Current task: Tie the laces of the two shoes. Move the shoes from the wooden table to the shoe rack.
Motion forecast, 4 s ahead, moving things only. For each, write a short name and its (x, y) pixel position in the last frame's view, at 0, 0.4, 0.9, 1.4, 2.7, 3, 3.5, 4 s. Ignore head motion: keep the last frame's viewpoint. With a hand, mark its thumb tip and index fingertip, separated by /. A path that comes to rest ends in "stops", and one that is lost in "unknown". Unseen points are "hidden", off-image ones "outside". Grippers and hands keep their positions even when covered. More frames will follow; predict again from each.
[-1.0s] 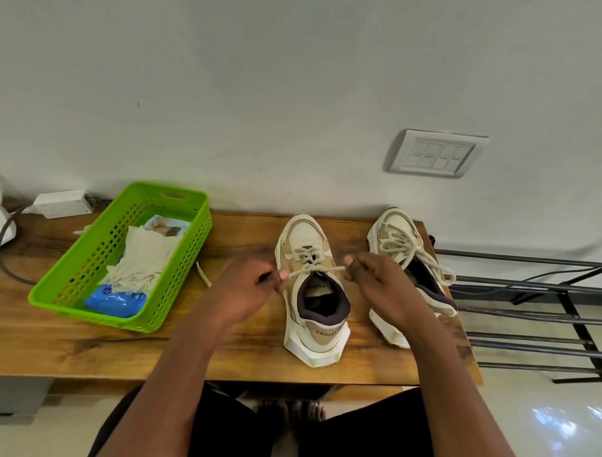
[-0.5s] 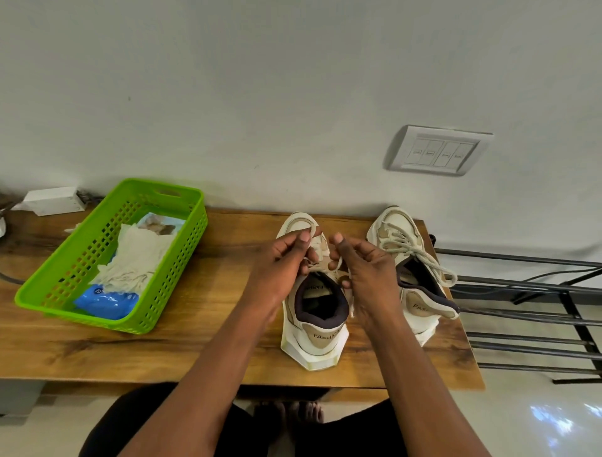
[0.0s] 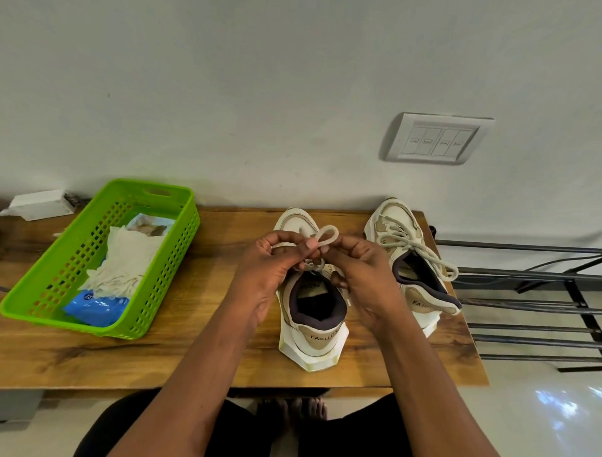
white and beige sneaker: (310, 288) (312, 290) (306, 292) (307, 293) outside outside outside (467, 325)
white and beige sneaker: (412, 266) (412, 266) (412, 266) (412, 266) outside outside outside (562, 314)
left hand: (316, 245)/(307, 237) (318, 243)/(308, 241) (315, 228)/(317, 242) (307, 273)/(291, 275) outside outside outside (505, 420)/(492, 409)
right hand: (324, 246)/(314, 244) (314, 251)/(309, 253) (302, 249)/(310, 265) (390, 277)/(392, 262) outside outside outside (601, 371)/(569, 359)

